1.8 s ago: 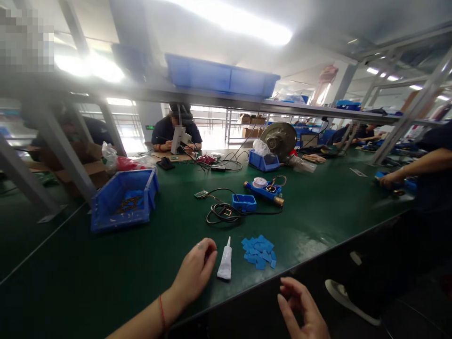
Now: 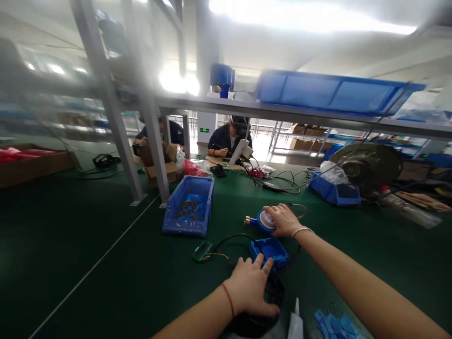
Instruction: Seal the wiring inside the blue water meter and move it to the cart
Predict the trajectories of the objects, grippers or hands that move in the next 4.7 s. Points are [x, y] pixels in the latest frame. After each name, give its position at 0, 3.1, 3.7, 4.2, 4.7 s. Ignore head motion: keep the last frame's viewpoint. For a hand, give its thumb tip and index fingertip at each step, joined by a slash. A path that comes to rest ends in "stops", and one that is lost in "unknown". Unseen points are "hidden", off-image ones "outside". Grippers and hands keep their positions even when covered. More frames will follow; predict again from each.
blue water meter: [270, 220] hidden hidden hidden [199, 287]
blue plastic meter cover: [269, 252] hidden [237, 255] stops
coiled black cable: [258, 301] [276, 281] stops
green circuit board: [202, 250] hidden outside stops
small blue plastic tab: hidden outside [304, 304] [259, 274] [248, 276]
right hand: [274, 234]/[264, 208] outside [317, 306]/[308, 303] [264, 270]/[263, 278] [253, 272]/[252, 284]

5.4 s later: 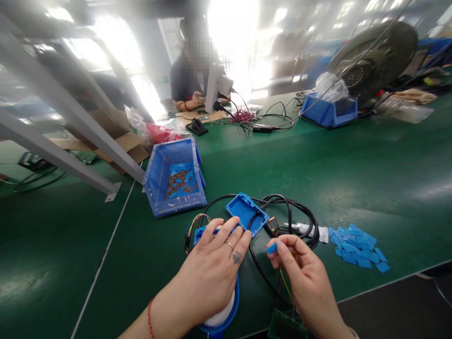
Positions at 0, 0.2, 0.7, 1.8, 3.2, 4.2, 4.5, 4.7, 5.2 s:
blue water meter: [216, 278] [215, 278] [212, 270] [210, 269] [214, 268] [213, 274] [209, 274] [205, 283] [202, 280]
white sealant tube: [311, 232] [311, 232] [311, 232] [311, 232] [311, 232] [321, 226] [330, 222] [294, 250] [252, 255]
small blue plastic tab: [272, 249] [261, 252] [228, 259] [226, 261] hidden hidden hidden hidden hidden
left hand: [241, 260]/[252, 237] [232, 260]/[234, 254] [220, 296]/[223, 309] [219, 293]/[223, 305] [227, 290]/[229, 298] [226, 290]/[229, 302] [219, 290]/[222, 309] [210, 270]/[214, 271] [206, 263]/[212, 256]
right hand: [277, 242]/[273, 246] [267, 249]/[264, 251] [235, 257]/[231, 261] [231, 255]/[229, 260] [319, 237]/[317, 224] [335, 232]/[334, 241] [346, 242]/[336, 231] [303, 251]/[297, 242] [255, 257]/[248, 248]

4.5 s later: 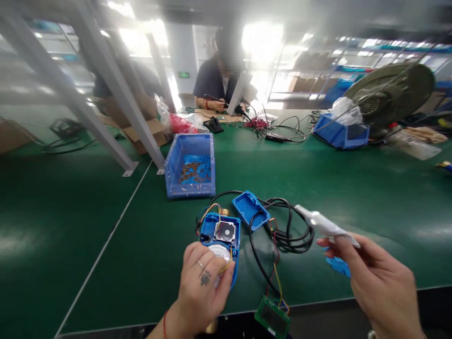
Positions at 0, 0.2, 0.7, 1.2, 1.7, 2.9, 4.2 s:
blue water meter: [219, 247] [216, 252] [213, 249] [212, 253] [211, 260] stops
white sealant tube: [326, 227] [287, 241] [244, 235] [230, 239] [230, 242] [233, 229] [233, 236]
left hand: [226, 261]/[227, 274] [221, 243]/[224, 245] [217, 238]/[222, 234] [221, 243]/[227, 239] [227, 248]/[226, 235] [236, 227]/[245, 225] [234, 246]/[229, 231]
right hand: [337, 242]/[330, 234] [301, 241]/[297, 234] [260, 239]/[255, 231] [238, 238]/[247, 244] [239, 232]/[248, 240] [252, 234]/[239, 223] [244, 233]/[239, 228]

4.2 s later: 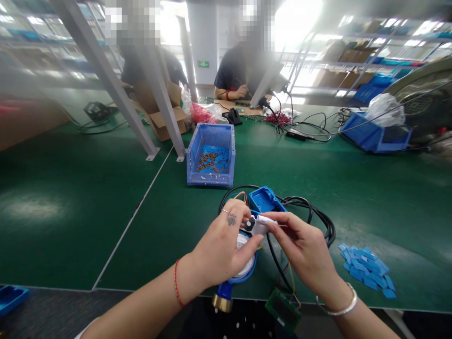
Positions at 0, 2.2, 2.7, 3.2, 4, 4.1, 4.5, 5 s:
blue water meter: [237, 247] [237, 230] stops
white sealant tube: [262, 226] [274, 237] [273, 237] [274, 237] [272, 235] [271, 234] [274, 235] [276, 234]
left hand: [259, 236]/[255, 222] [241, 233]/[246, 227] [241, 233]/[246, 227] [240, 233]/[246, 228] stops
right hand: [268, 226]/[262, 220] [278, 241]/[271, 230] [278, 241]/[271, 230] [278, 240]/[271, 229] stops

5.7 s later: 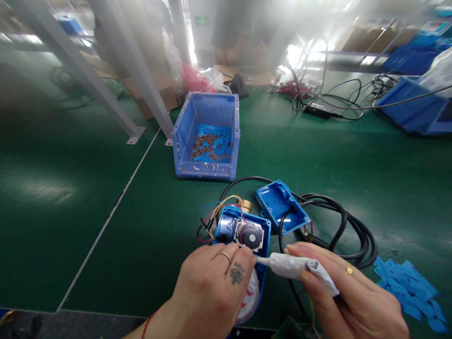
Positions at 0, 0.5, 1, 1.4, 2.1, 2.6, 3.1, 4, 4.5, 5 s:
white sealant tube: [295, 267] [302, 268] [300, 264] [298, 257] [294, 254] [298, 255] [301, 257] [305, 268] [302, 266] outside
left hand: [246, 264]/[252, 261] [246, 264]/[252, 261] [253, 268]/[253, 265] [261, 282]/[267, 279] [264, 287]/[266, 283] [264, 286]/[266, 282] [257, 274]/[263, 267] [215, 308]/[225, 322] unknown
right hand: [304, 275]/[293, 258] [311, 275]/[299, 258] [306, 268]/[295, 252] [305, 259]/[294, 245] [301, 253]/[289, 244] [305, 255]/[294, 244] [307, 257]/[296, 247] [310, 272]/[300, 257] [308, 262]/[305, 262] outside

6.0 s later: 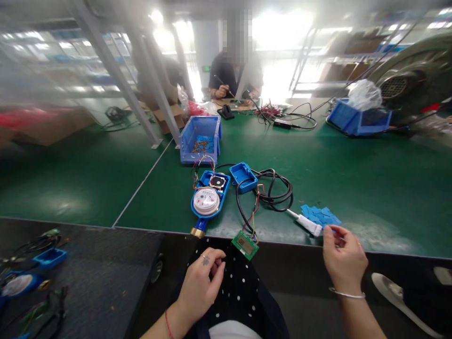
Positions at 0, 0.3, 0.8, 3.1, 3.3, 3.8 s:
blue water meter: [209, 196] [209, 196] [209, 196] outside outside [65, 286]
blue plastic meter cover: [244, 177] [244, 177] [244, 177] outside [27, 287] [65, 255]
coiled black cable: [274, 190] [274, 190] [274, 190] [82, 283] [92, 283] [106, 248]
left hand: [221, 263]/[226, 261] [202, 257]/[205, 254] [179, 257]/[181, 246] outside outside [47, 292]/[57, 293]
right hand: [327, 229]/[329, 229] [327, 245]/[324, 257] [294, 214]/[301, 188] outside/[38, 274] [38, 283]/[63, 268] [74, 250]/[82, 248]

